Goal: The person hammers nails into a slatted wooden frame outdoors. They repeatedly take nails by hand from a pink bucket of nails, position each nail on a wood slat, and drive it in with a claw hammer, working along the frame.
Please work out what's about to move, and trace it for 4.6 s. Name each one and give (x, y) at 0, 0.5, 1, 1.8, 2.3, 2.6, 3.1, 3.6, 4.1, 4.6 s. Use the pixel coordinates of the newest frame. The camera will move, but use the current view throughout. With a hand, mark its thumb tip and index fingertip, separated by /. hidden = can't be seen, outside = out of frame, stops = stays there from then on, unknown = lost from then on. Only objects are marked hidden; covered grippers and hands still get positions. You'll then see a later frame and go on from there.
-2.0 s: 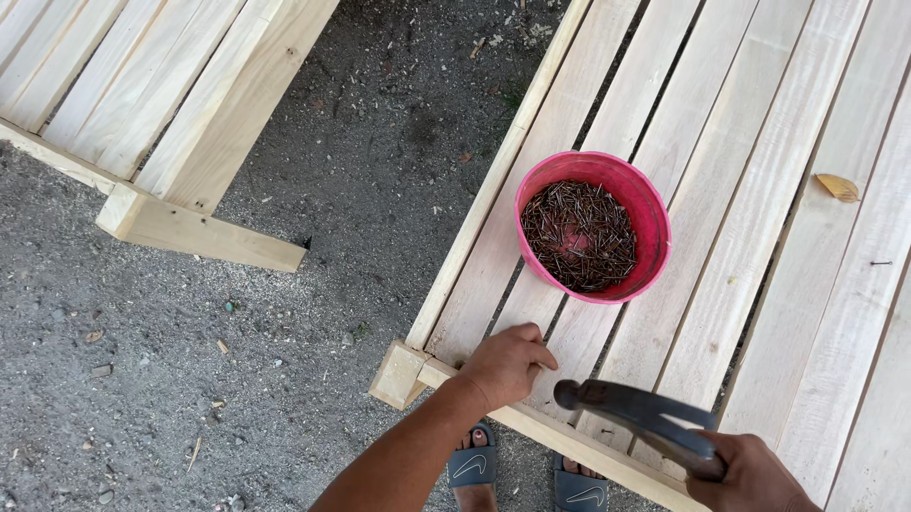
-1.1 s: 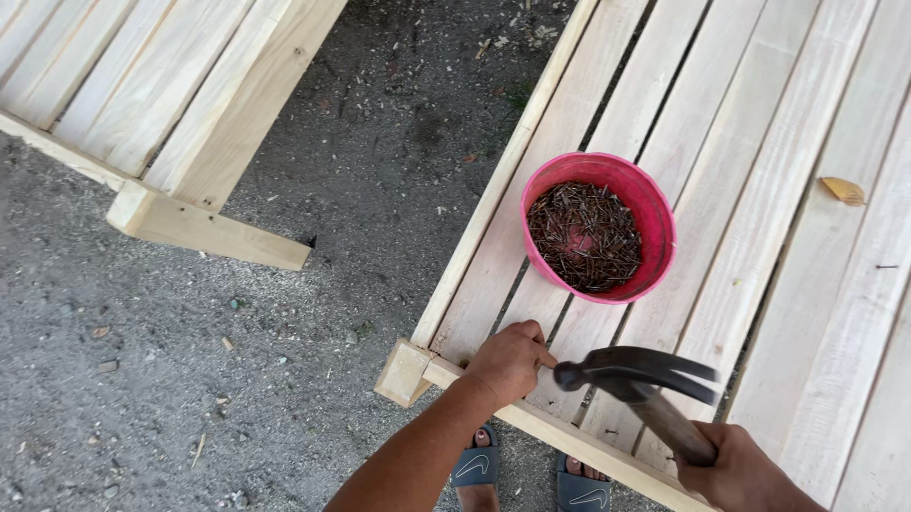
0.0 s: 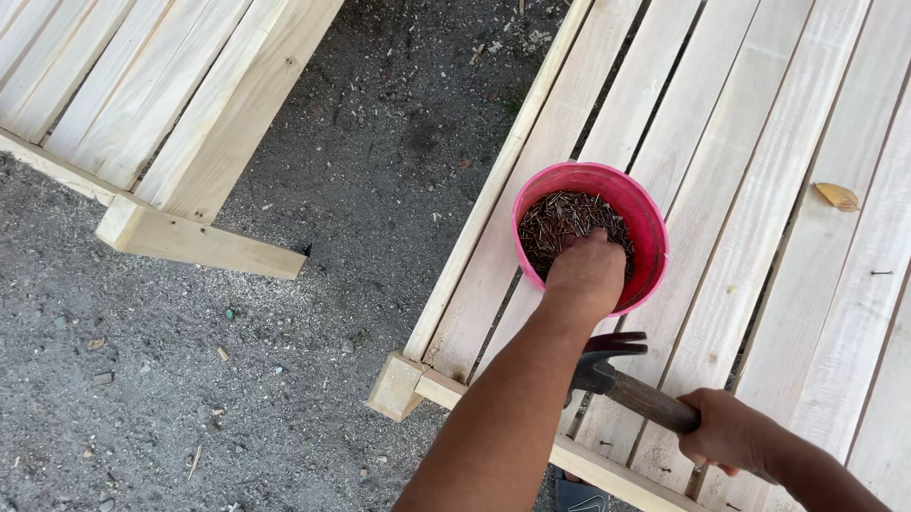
claw hammer: (633, 393) (640, 392) (643, 388) (657, 389) (660, 389) (660, 392) (659, 394) (635, 413) (609, 401) (597, 390)
left hand: (606, 265)/(606, 266) (597, 259)/(611, 258) (597, 264)/(599, 258) (504, 374)/(512, 374) (517, 381)/(523, 381) (515, 384)/(520, 386) (510, 396)/(513, 393) (503, 394)/(512, 390) (495, 383)/(515, 379) (502, 345)/(520, 345)
right hand: (698, 452)/(680, 434) (692, 448)/(681, 433) (699, 447)/(686, 431) (703, 444)/(708, 439) (702, 443)/(708, 434) (704, 449)/(704, 441) (702, 449)/(706, 444) (680, 466)/(675, 442) (656, 456)/(653, 428) (634, 441)/(629, 401)

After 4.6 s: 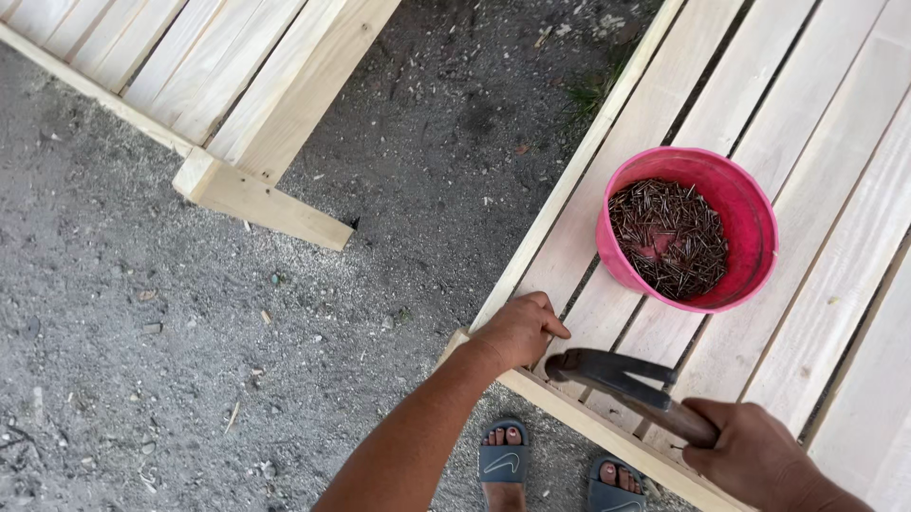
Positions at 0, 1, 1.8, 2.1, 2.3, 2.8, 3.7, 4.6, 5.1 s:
claw hammer: (643, 394) (685, 400) (668, 390) (644, 396) (667, 366) (650, 391) (666, 427) (670, 400) (666, 404)
left hand: (549, 337)/(567, 339) (545, 383)/(557, 387) (561, 335)/(580, 330) (554, 336)/(571, 334) (552, 335)/(567, 332) (545, 333)/(566, 334) (543, 395)/(558, 395) (565, 382)/(570, 379) (531, 332)/(564, 341)
right hand: (682, 451)/(677, 409) (722, 463)/(718, 439) (698, 460)/(707, 454) (683, 458)/(681, 437) (691, 441)/(700, 439) (692, 459)/(690, 437) (711, 482)/(705, 445) (714, 460)/(706, 430) (688, 460)/(701, 457)

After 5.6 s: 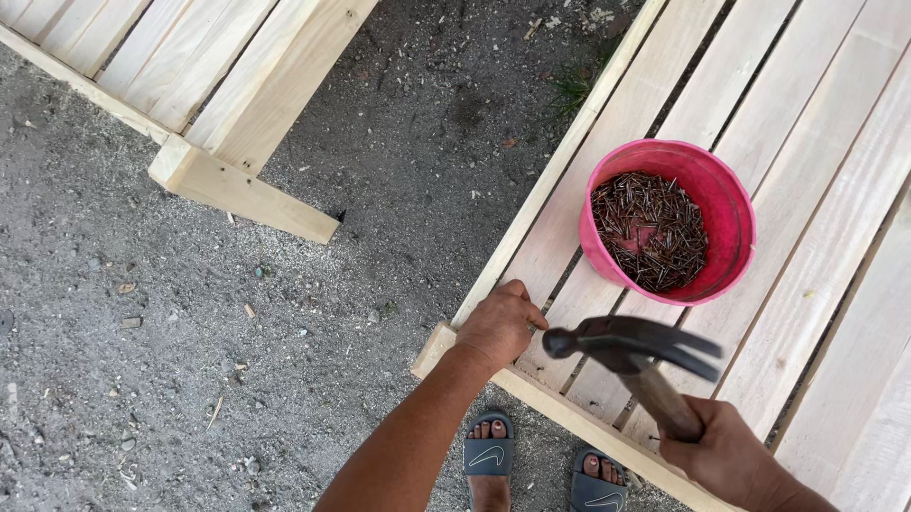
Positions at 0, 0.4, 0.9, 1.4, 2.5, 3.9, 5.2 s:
claw hammer: (643, 377) (648, 361) (642, 363) (640, 362) (654, 360) (680, 358) (617, 377)
small metal nail: hidden hidden hidden hidden (660, 240) (510, 334) (517, 341)
left hand: (515, 328)/(543, 333) (576, 263)/(602, 253) (638, 261)/(641, 264) (645, 266)/(655, 272) (669, 251)/(674, 246) (511, 337)/(508, 343) (512, 346)/(516, 348)
right hand: (658, 445)/(668, 435) (680, 422)/(680, 402) (677, 419)/(673, 393) (674, 419)/(673, 394) (684, 416)/(685, 398) (708, 419)/(710, 405) (643, 432)/(647, 407)

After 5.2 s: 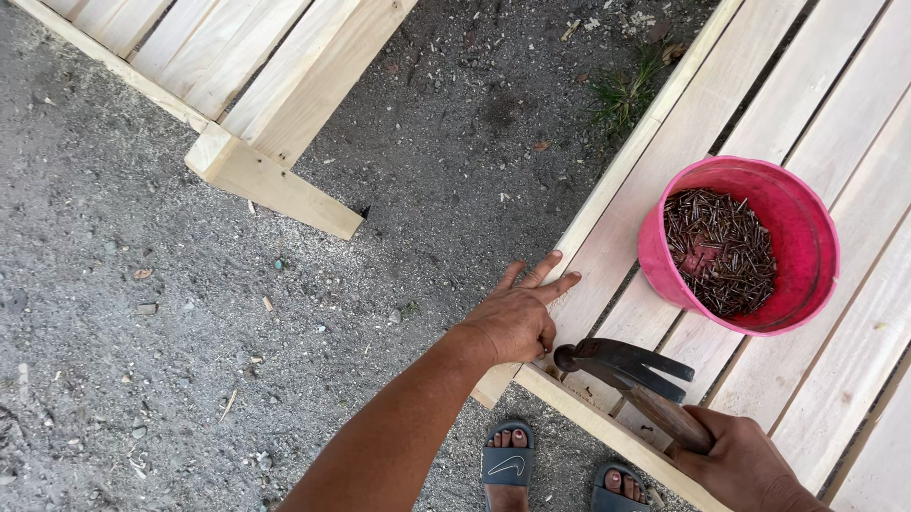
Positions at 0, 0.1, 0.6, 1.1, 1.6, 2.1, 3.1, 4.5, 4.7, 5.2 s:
claw hammer: (643, 393) (641, 390) (632, 386) (627, 385) (629, 366) (619, 364) (612, 358) (665, 373) stops
left hand: (540, 357)/(545, 359) (542, 356)/(549, 358) (538, 357)/(544, 354) (539, 353)/(544, 355) (520, 312)/(557, 315) (528, 317)/(554, 318) (543, 316)/(550, 318) (572, 403)/(574, 389) (580, 393)/(577, 386) (562, 373)/(562, 361)
right hand: (670, 451)/(674, 425) (666, 452)/(670, 428) (661, 443)/(670, 429) (668, 442)/(671, 412) (662, 438)/(673, 429) (655, 430)/(660, 415) (648, 419)/(656, 410) (699, 433)/(696, 404) stops

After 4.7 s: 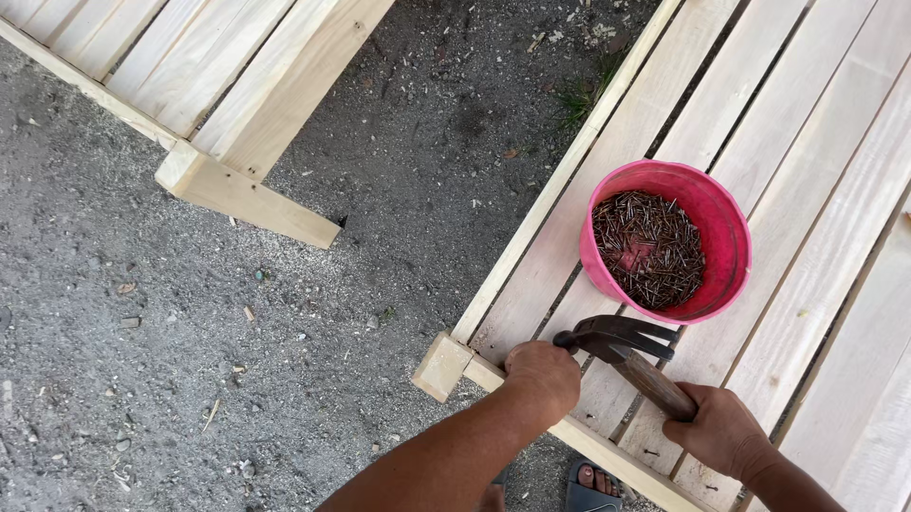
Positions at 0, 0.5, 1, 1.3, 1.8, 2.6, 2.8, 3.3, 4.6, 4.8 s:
claw hammer: (635, 368) (637, 364) (639, 365) (640, 365) (635, 366) (625, 361) (631, 367) (627, 389) (584, 368) (599, 371)
left hand: (552, 390)/(549, 384) (533, 371)/(535, 360) (533, 381)/(544, 389) (538, 385)/(545, 387) (542, 389)/(534, 373) (549, 389)/(541, 376) (534, 349)/(537, 348) (491, 315)/(512, 316) (495, 292)/(515, 294) (497, 298)/(516, 300)
right hand: (665, 424)/(665, 401) (669, 421)/(668, 401) (673, 423)/(671, 405) (673, 424)/(674, 406) (669, 424)/(668, 406) (661, 423)/(658, 400) (661, 427)/(659, 400) (658, 449)/(654, 430) (620, 425)/(621, 401) (616, 427)/(618, 405)

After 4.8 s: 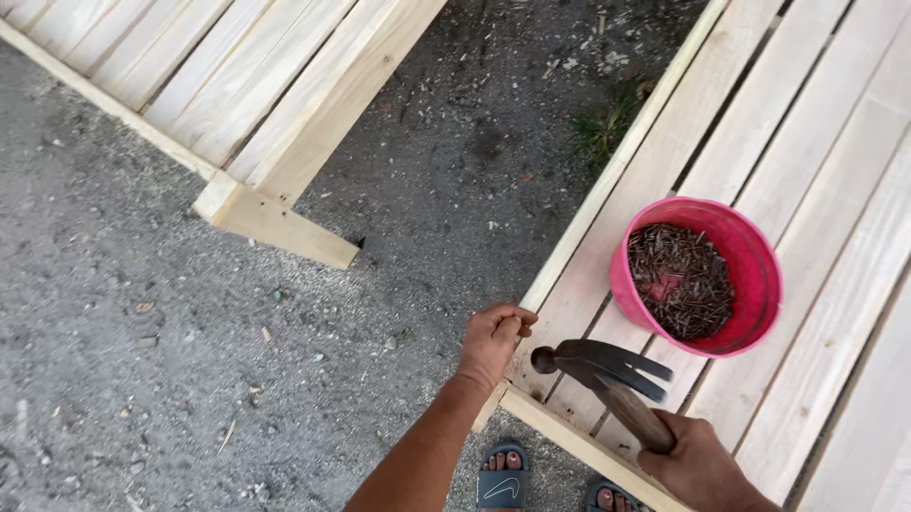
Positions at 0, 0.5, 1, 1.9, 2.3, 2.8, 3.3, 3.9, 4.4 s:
claw hammer: (618, 394) (629, 403) (629, 395) (728, 308) (736, 309) (758, 276) (738, 276) (738, 305) (771, 410)
pink bucket of nails: (696, 277) (696, 277) (670, 287) (846, 203) (862, 197) outside outside stops
left hand: (515, 320)/(534, 322) (571, 287)/(585, 286) (668, 315)/(676, 294) (765, 247)/(783, 249) (784, 245)/(799, 246) (804, 181)/(809, 175) (814, 166)/(821, 161) (817, 171)/(808, 172) (819, 291)/(820, 289)
right hand: (637, 451)/(637, 428) (655, 455)/(656, 428) (659, 445)/(656, 424) (757, 355)/(748, 335) (762, 353)/(757, 334) (802, 325)/(792, 311) (750, 332)/(749, 316) (736, 369)/(737, 363) (760, 471)/(764, 461)

